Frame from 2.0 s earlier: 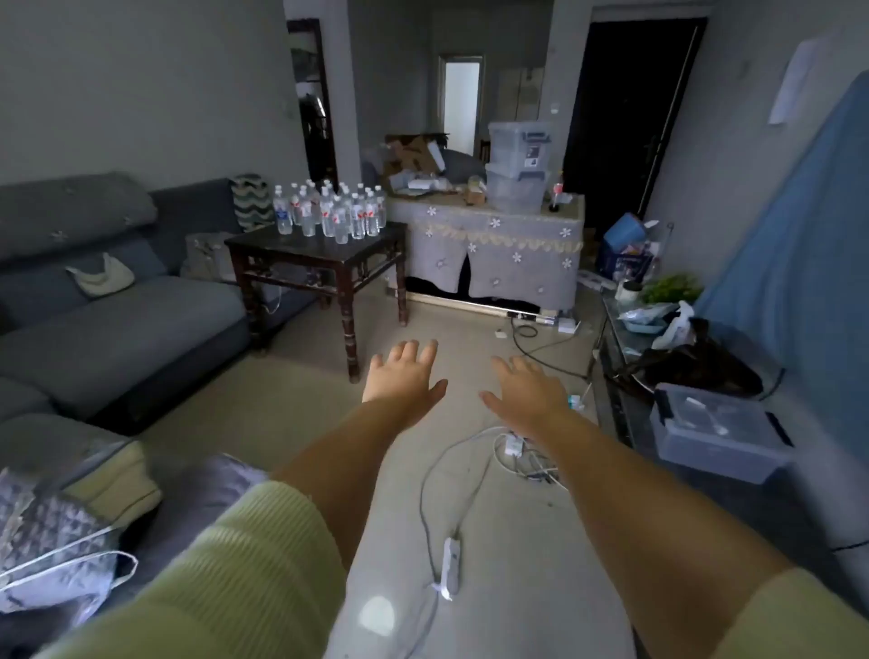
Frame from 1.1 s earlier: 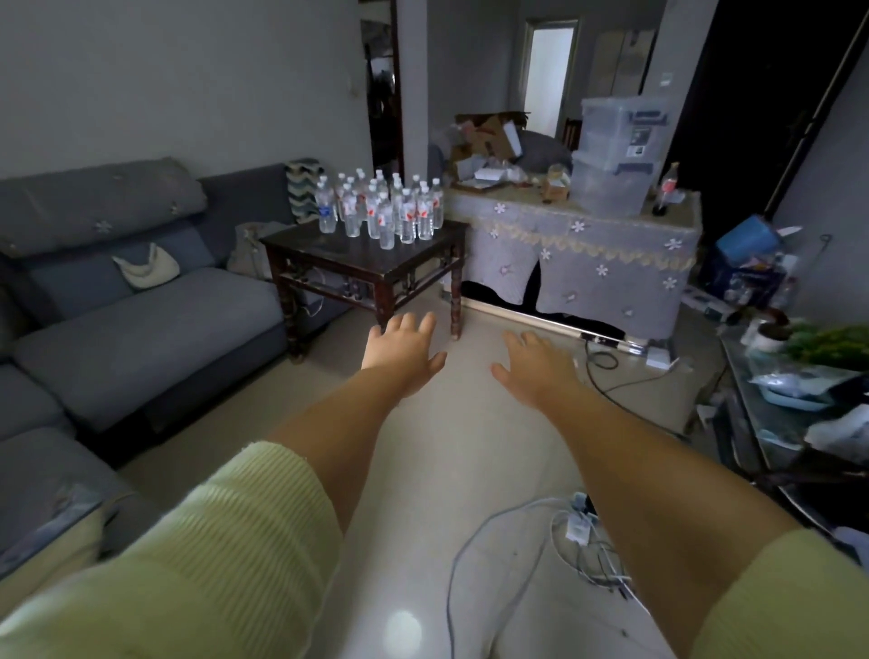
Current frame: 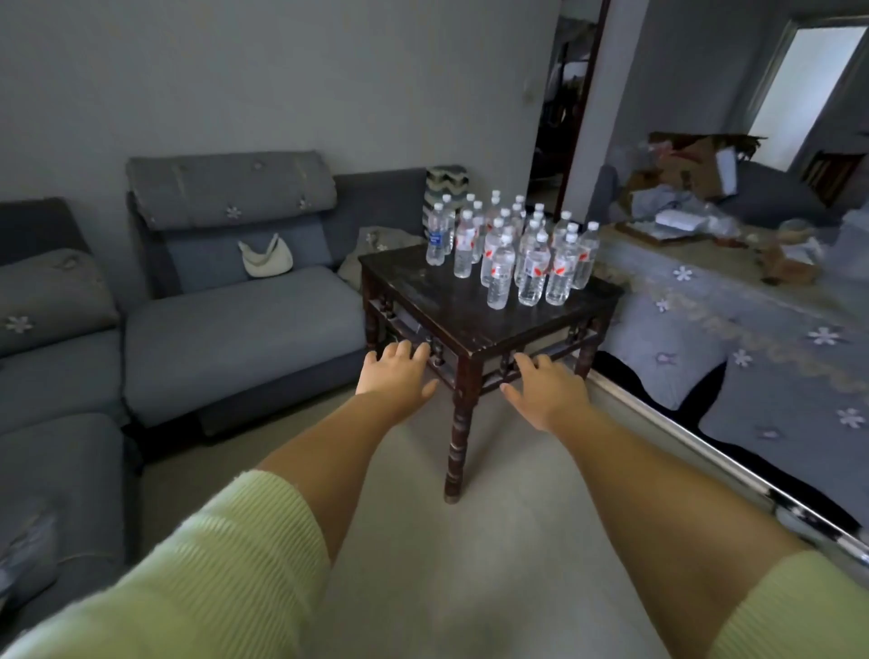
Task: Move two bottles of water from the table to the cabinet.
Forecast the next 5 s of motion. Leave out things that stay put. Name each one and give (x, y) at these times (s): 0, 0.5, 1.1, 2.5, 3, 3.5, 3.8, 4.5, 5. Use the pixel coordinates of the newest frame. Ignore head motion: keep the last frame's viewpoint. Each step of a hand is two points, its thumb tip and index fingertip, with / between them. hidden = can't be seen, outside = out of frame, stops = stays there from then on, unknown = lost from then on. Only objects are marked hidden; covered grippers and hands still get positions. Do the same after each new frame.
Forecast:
blue-label water bottle: (436, 235) (436, 235) (436, 235) (444, 241) (444, 229) (482, 196) (502, 201) (495, 348) (537, 500)
red-label water bottle: (464, 246) (464, 246) (464, 246) (469, 249) (470, 224) (498, 192) (510, 202) (444, 386) (412, 600)
left hand: (436, 374)/(423, 338) (390, 269)/(383, 249) (415, 225)/(410, 210) (447, 244)/(447, 240) (449, 230)/(451, 228) (479, 197)/(484, 196) (497, 200)/(500, 199) (473, 344)/(492, 353) (503, 497)/(529, 520)
right hand: (504, 379)/(520, 351) (442, 281)/(458, 267) (456, 234)/(468, 226) (457, 245)/(476, 246) (457, 222)/(475, 222) (483, 189)/(503, 191) (496, 202)/(514, 203) (451, 374)/(450, 396) (439, 566)/(426, 631)

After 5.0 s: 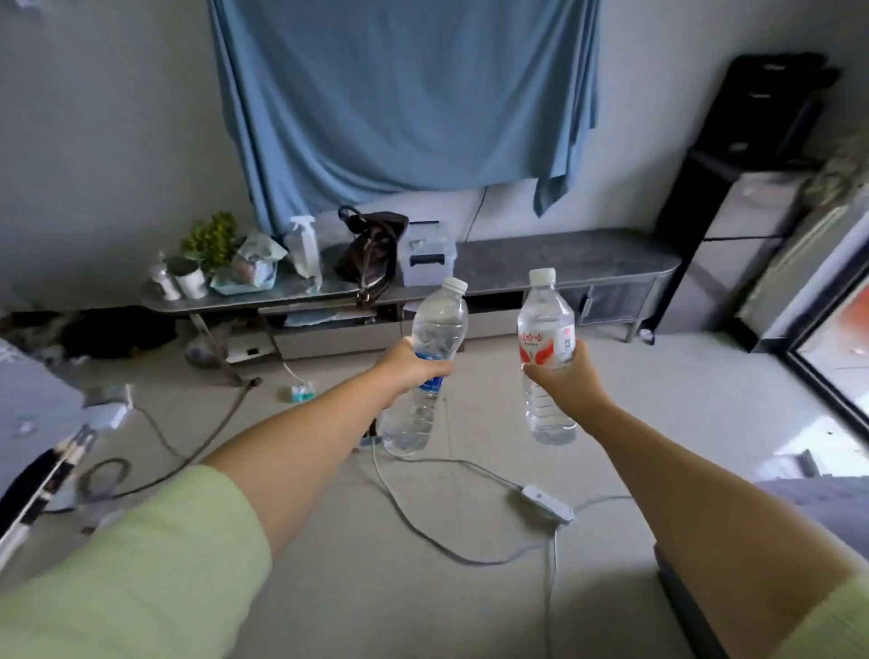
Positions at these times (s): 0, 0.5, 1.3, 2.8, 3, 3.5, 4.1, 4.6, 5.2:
blue-label water bottle: (425, 367) (497, 287) (604, 221) (656, 195) (647, 196) (640, 208) (641, 220) stops
red-label water bottle: (547, 357) (600, 304) (688, 239) (708, 196) (691, 200) (668, 215) (662, 226) stops
left hand: (454, 370)/(443, 359) (519, 293)/(509, 289) (623, 224)/(611, 224) (669, 195)/(656, 195) (657, 198)/(650, 198) (649, 211)/(637, 210) (649, 222)/(638, 221) (652, 194)/(630, 187) (662, 126)/(654, 119)
right hand: (522, 367)/(542, 351) (578, 307)/(598, 302) (671, 239)/(692, 237) (699, 194)/(709, 196) (682, 198)/(692, 200) (658, 216)/(671, 214) (651, 227)/(662, 224) (662, 199)/(679, 194) (685, 136)/(682, 132)

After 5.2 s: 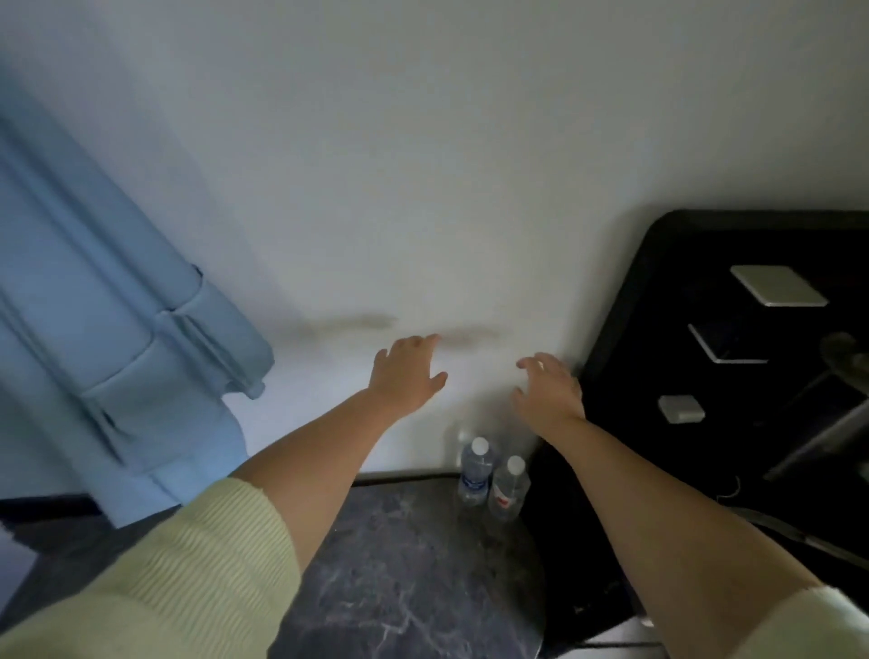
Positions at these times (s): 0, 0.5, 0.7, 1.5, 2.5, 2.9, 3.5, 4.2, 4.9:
left hand: (444, 368)/(435, 332) (299, 411)/(275, 384) (212, 500)/(181, 477) unknown
right hand: (515, 384)/(518, 359) (390, 394)/(388, 366) (320, 443)/(315, 410) unknown

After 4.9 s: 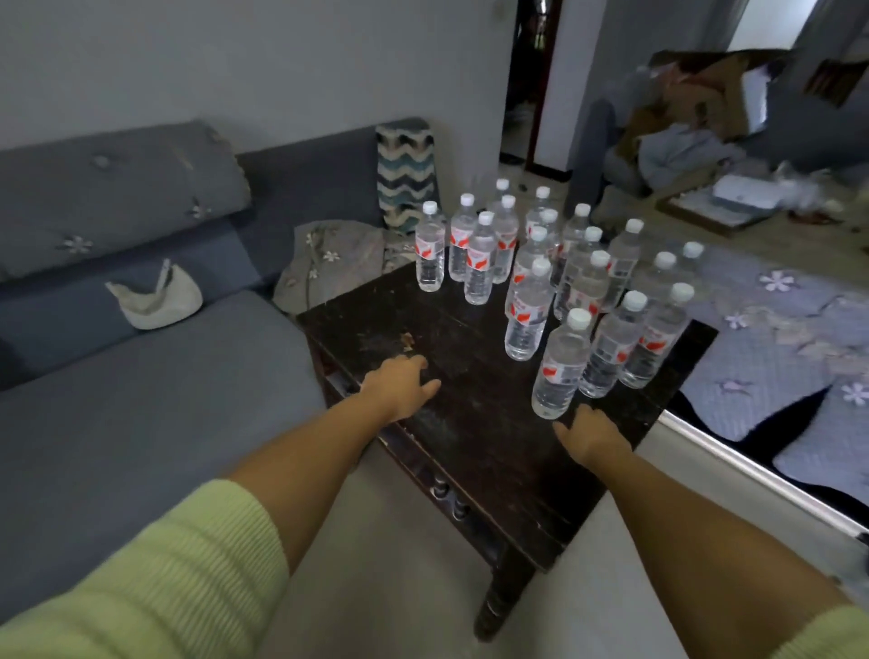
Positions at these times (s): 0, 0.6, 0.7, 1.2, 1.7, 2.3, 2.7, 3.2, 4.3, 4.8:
red-label water bottle: (528, 310) (528, 310) (528, 310) (537, 308) (537, 335) (734, 453) outside hidden hidden hidden
red-label water bottle: (561, 365) (566, 356) (567, 353) (571, 350) (585, 383) outside outside hidden hidden hidden
left hand: (438, 380)/(422, 365) (515, 344)/(496, 315) (527, 343)/(507, 313) (548, 325)/(533, 304) (540, 353)/(547, 329) (745, 485)/(754, 457) outside unknown
right hand: (553, 422)/(576, 415) (542, 362)/(580, 350) (545, 358)/(583, 349) (548, 355)/(589, 349) (564, 379)/(603, 380) (846, 612)/outside outside unknown

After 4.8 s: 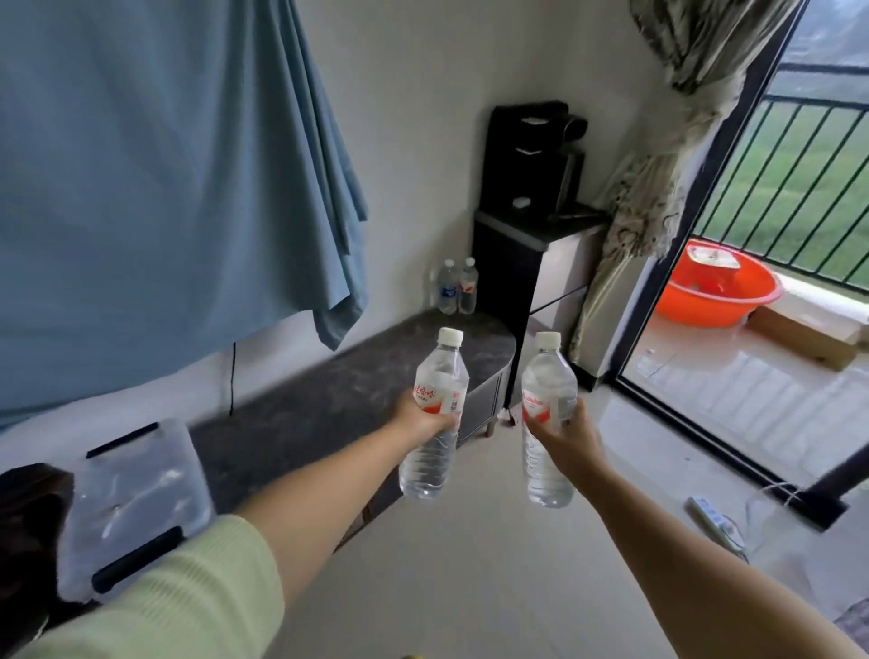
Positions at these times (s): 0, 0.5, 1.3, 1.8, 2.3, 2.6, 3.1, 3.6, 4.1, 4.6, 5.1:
red-label water bottle: (434, 413) (443, 323) (472, 279) (442, 276) (433, 286) (437, 287) (438, 290) (438, 290) (438, 290) (438, 290) hidden
red-label water bottle: (549, 420) (535, 332) (527, 271) (480, 273) (462, 288) (462, 290) (461, 293) (461, 293) (461, 293) (461, 293) hidden
left hand: (461, 422)/(447, 404) (462, 333)/(454, 325) (485, 284)/(469, 283) (453, 283)/(439, 283) (445, 294)/(428, 293) (448, 298)/(433, 290) (443, 306)/(422, 299) (439, 234)/(422, 230) (423, 185)/(413, 179) (432, 184)/(416, 192) (414, 237)/(400, 255)
right hand: (524, 414)/(548, 403) (518, 331)/(538, 327) (516, 275)/(529, 276) (471, 280)/(482, 278) (453, 294)/(465, 294) (453, 299)/(465, 293) (462, 305)/(474, 297) (459, 231)/(466, 224) (449, 189)/(449, 190) (446, 193)/(441, 196) (420, 237)/(408, 244)

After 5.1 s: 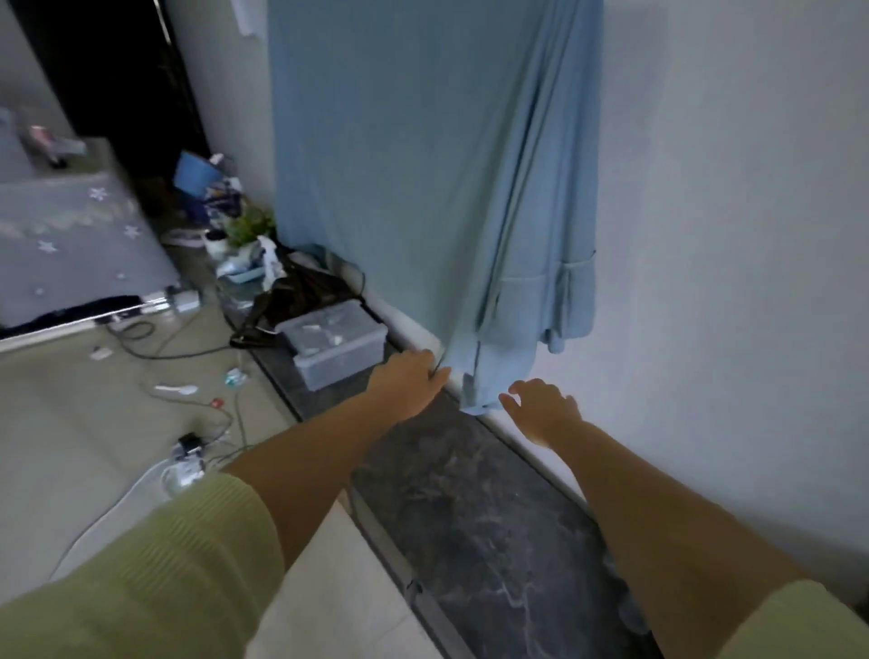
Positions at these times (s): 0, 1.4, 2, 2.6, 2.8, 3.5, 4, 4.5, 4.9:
left hand: (445, 367)/(429, 367) outside outside outside outside outside outside outside outside
right hand: (505, 393)/(513, 392) (3, 389)/(32, 387) outside outside outside outside outside outside outside

